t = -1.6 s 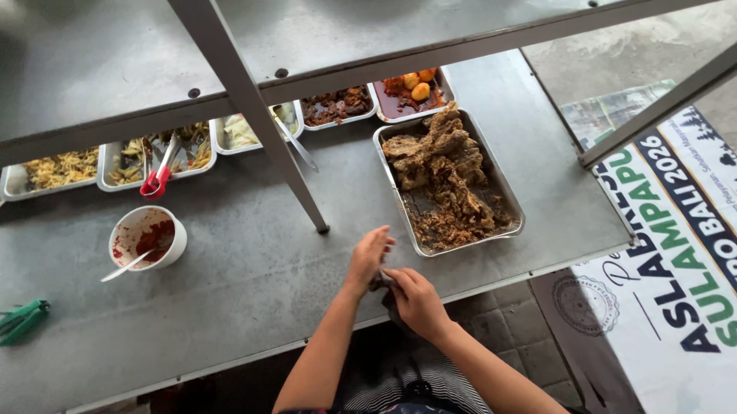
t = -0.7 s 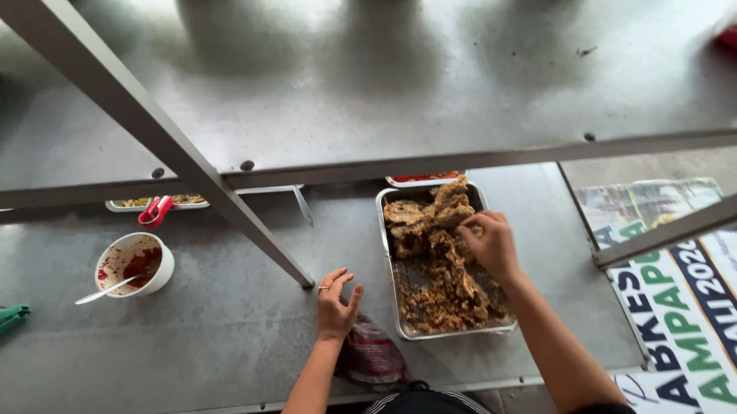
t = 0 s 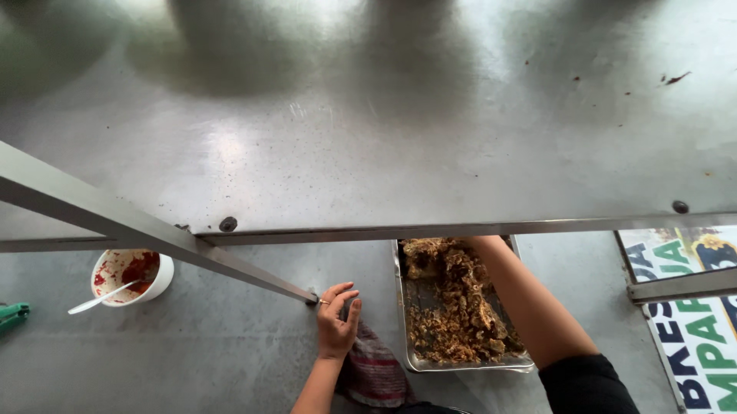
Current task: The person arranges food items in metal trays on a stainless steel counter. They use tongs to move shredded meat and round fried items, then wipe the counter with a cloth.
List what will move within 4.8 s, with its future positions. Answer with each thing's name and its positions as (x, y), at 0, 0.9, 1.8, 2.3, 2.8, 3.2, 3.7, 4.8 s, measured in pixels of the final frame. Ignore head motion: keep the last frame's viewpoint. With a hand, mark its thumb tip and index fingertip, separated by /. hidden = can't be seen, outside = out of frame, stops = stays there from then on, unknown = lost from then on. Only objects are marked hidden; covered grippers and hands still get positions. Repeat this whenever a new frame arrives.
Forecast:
right hand: (436, 212)/(440, 201) (423, 222)/(430, 203) (426, 240)/(433, 209) (425, 238)/(432, 223) (429, 215)/(431, 201) (467, 203)/(475, 195) (420, 248)/(420, 237) (495, 228)/(498, 229)

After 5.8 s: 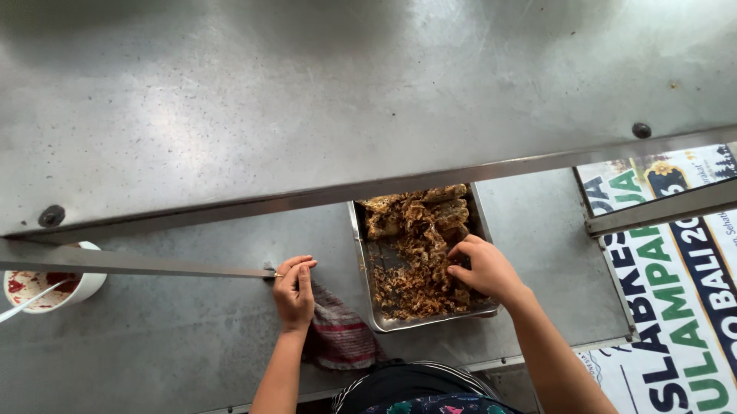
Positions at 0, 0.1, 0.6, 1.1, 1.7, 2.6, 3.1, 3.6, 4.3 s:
brown fried fritter piece: (457, 279) (449, 263) (414, 253) (393, 249) hidden hidden hidden hidden hidden
brown fried fritter piece: hidden hidden hidden hidden hidden hidden (436, 259) (395, 247) (387, 246)
right hand: (450, 268)/(454, 255) (453, 268)/(458, 256) (418, 261)/(424, 255) (398, 249)/(394, 244) (395, 203)/(394, 206) (436, 242)/(442, 235) (443, 246)/(443, 237) (419, 248)/(413, 235) (430, 268)/(442, 258)

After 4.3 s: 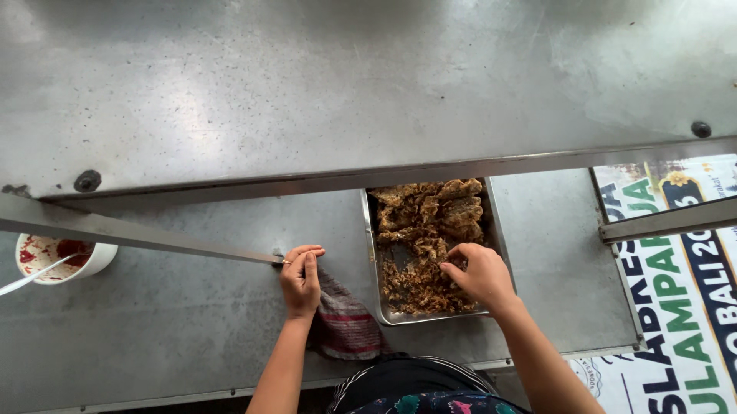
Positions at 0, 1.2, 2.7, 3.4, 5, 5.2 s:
striped grey and maroon cloth: (346, 323) (346, 323) (408, 351) (544, 258) (513, 249) (531, 266)
metal tray of brown fried food: (432, 241) (432, 241) (432, 241) (437, 236) hidden (420, 262)
left hand: (309, 252)/(321, 252) (309, 256)/(321, 256) (369, 285)/(364, 264) (389, 315)/(383, 294) unknown
right hand: (441, 264)/(454, 255) (470, 289)/(468, 278) (407, 360)/(411, 314) (530, 271)/(551, 247) (517, 273)/(525, 253) (530, 293)/(535, 269)

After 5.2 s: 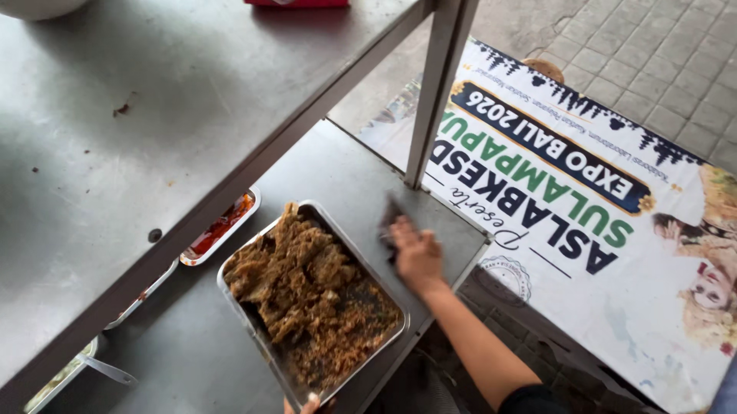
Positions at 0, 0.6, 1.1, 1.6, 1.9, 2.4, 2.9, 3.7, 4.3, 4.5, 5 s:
striped grey and maroon cloth: (395, 230) (454, 231) (455, 214) (444, 210) (406, 205) (342, 220) (338, 218) (359, 206) (293, 217) stops
metal tray of brown fried food: (311, 301) (351, 201) (342, 151) hidden hidden hidden hidden (286, 159) stops
metal tray of eggs in red sauce: (221, 227) hidden hidden hidden hidden hidden hidden (270, 233) (285, 340) (272, 341) (272, 341)
left hand: (315, 392)/(303, 376) (346, 283)/(338, 266) (332, 202)/(321, 192) (299, 184)/(302, 182) (293, 164)/(290, 162) (231, 215)/(232, 209) (239, 211)/(229, 213) (278, 287)/(274, 286) outside outside (218, 369)/(217, 362)
right hand: (408, 251)/(397, 231) (454, 246)/(454, 221) (454, 230)/(454, 209) (447, 228)/(444, 208) (409, 219)/(406, 198) (346, 227)/(333, 209) (343, 227)/(329, 212) (364, 201)/(358, 187) (286, 201)/(277, 193) (249, 200)/(243, 197) (242, 200)/(232, 201)

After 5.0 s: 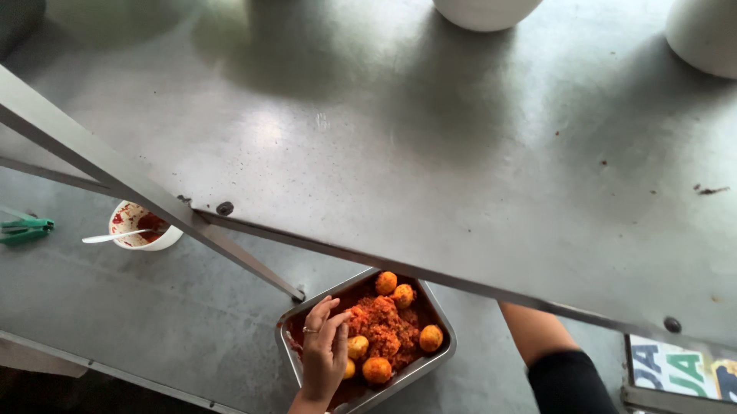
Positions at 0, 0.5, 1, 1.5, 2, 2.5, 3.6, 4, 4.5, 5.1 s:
striped grey and maroon cloth: (476, 297) (472, 293) outside outside outside outside (149, 343) (66, 323) outside outside
left hand: (345, 323)/(347, 317) (342, 356)/(355, 345) (252, 367)/(288, 343) (246, 346)/(276, 326) (266, 316)/(284, 308) (275, 347)/(291, 333) outside outside/(16, 413) outside outside
right hand: (462, 241)/(455, 233) (462, 283)/(448, 270) outside/(510, 411) outside outside outside (149, 378)/(152, 339) (73, 354)/(71, 319) outside outside

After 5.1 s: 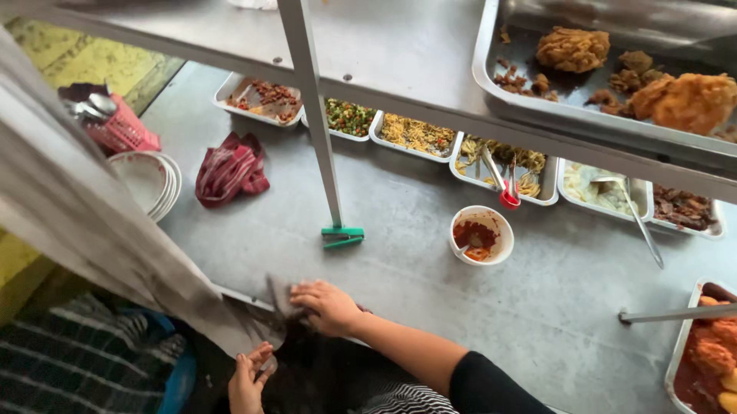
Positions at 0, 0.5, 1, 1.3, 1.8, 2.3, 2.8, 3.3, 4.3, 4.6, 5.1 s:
striped grey and maroon cloth: (288, 306) (280, 310) (371, 338) (378, 332) (376, 324) (389, 325) (426, 345) (519, 372) (615, 381) (611, 382) (605, 387)
red-handled metal tongs: (504, 178) (504, 178) (504, 178) (500, 160) (501, 198) (516, 221) (537, 289) (674, 386) outside outside outside
left hand: (238, 351)/(264, 349) (257, 342)/(274, 331) (361, 319)/(347, 299) (367, 311)/(356, 292) (365, 300)/(354, 284) (379, 300)/(369, 283) (418, 321)/(410, 300) (524, 344)/(518, 318) (631, 372)/(627, 344) (626, 369)/(624, 345) (621, 369)/(623, 350)
right hand: (309, 313)/(295, 294) (306, 326)/(287, 310) (389, 304)/(380, 297) (493, 173)/(508, 167) (498, 205)/(502, 190) (517, 259)/(531, 228) (552, 327)/(540, 309) outside outside outside outside

